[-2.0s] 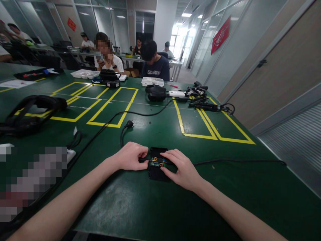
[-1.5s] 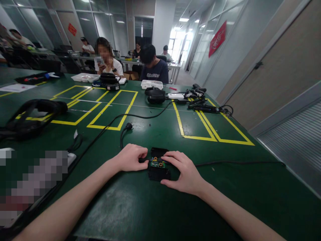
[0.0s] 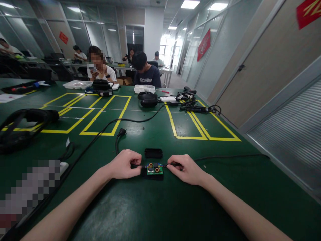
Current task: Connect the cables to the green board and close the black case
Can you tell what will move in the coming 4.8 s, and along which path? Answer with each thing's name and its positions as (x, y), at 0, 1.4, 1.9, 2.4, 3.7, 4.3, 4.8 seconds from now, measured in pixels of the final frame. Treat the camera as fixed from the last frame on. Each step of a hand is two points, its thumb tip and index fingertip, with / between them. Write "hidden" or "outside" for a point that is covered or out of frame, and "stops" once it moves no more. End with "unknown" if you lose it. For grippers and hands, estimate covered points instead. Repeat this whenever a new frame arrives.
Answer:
black case lid: (153, 153) (153, 153) (153, 153) (153, 153) (154, 153) (154, 158) (152, 164)
left hand: (140, 168)/(133, 168) (140, 169)/(134, 169) (139, 168)/(140, 169) (145, 167)/(141, 169) (144, 167)/(143, 156) (144, 167)/(150, 153) (145, 173)/(148, 162)
right hand: (167, 166)/(169, 170) (166, 168)/(163, 167) (166, 170)/(167, 172) (165, 169)/(166, 174) (163, 157)/(162, 155) (164, 158)/(162, 158) (166, 166)/(162, 165)

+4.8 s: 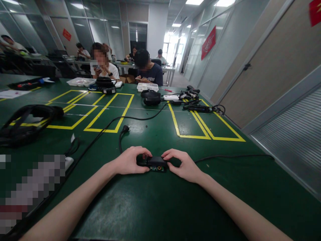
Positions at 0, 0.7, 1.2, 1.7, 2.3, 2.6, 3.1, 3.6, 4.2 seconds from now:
black case bottom half: (157, 171) (157, 170) (158, 168) (158, 166) (158, 167) (157, 167) (157, 166) (159, 165) (160, 164)
left hand: (148, 170)/(151, 160) (147, 172)/(151, 162) (148, 170)/(151, 161) (153, 167)/(151, 163) (157, 168)/(160, 158) (156, 168)/(159, 156) (159, 163)/(152, 168) (159, 167)/(152, 163) (157, 160)/(157, 153)
right hand: (169, 164)/(165, 163) (165, 172)/(164, 165) (163, 172)/(158, 161) (161, 169)/(158, 161) (162, 169)/(157, 159) (162, 167)/(157, 159) (165, 168)/(158, 167) (161, 171)/(162, 161) (164, 168)/(156, 155)

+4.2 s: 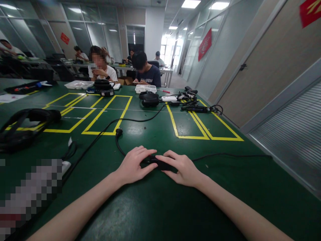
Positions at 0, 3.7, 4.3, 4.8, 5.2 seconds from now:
green circuit board: hidden (214, 136) (159, 162) (157, 164) (156, 165)
black case bottom half: (159, 166) hidden (160, 167) (152, 174) (154, 178)
black case lid: (157, 161) hidden (157, 153) stops
short black cable with plug: (117, 144) (206, 122) (151, 133) (125, 141) (124, 141)
long black cable: (225, 155) (261, 162) (228, 157) (225, 157) (224, 155)
left hand: (156, 162)/(156, 155) (146, 160)/(134, 166) (151, 167)/(154, 155) (152, 181)/(159, 154) (154, 175)/(157, 156)
right hand: (163, 169)/(155, 157) (210, 137)/(211, 134) (160, 168)/(153, 158) (158, 170)/(153, 159) (158, 174)/(152, 159)

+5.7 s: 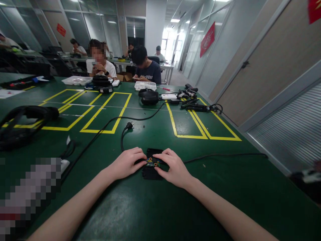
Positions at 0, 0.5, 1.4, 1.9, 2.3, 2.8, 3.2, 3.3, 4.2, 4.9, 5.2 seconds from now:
green circuit board: (153, 162) (152, 162) (153, 170) (152, 168) (153, 165) (154, 164) (154, 163) (154, 164) (154, 167) hidden hidden
black case lid: (154, 153) (154, 153) (154, 153) (154, 153) (154, 153) (154, 153) (154, 153) (154, 153) (153, 159) (154, 164) (154, 163)
left hand: (146, 162)/(146, 163) (146, 162)/(145, 163) (140, 170)/(140, 171) (137, 168)/(138, 168) (139, 166)/(141, 167) (144, 163)/(147, 165) (146, 164)/(143, 168) (146, 162)/(143, 168) (145, 162)/(146, 160) (146, 171)/(148, 165) (148, 169)/(151, 162)
right hand: (157, 167)/(152, 157) (158, 179)/(155, 171) (163, 170)/(163, 171) (161, 169)/(160, 169) (162, 166)/(160, 165) (162, 170)/(162, 166) (161, 165)/(162, 166) (163, 158)/(159, 157) (162, 165)/(160, 162) (161, 172)/(158, 165) (159, 170)/(156, 163)

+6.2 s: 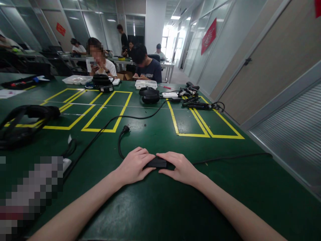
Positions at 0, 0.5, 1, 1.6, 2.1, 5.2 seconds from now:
left hand: (155, 167)/(155, 161) (154, 165)/(156, 154) (157, 163)/(156, 158) (155, 168)/(153, 162) (158, 167)/(156, 161) (152, 169)/(139, 173)

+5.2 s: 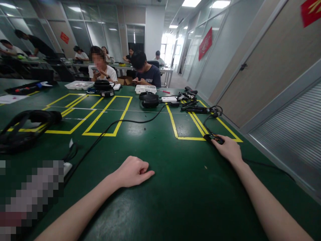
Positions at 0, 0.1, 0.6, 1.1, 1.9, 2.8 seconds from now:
green circuit board: hidden (205, 139) (156, 178) (156, 175) (155, 173) (155, 171)
short black cable with plug: hidden (200, 123) (140, 141) (132, 141) (130, 142) (123, 142)
long black cable: hidden (256, 161) (226, 162) (226, 160) stops
left hand: (152, 172)/(139, 177) (152, 171)/(140, 176) (156, 187)/(156, 171) (155, 195)/(160, 163) (146, 171)/(147, 170) (147, 169)/(147, 169)

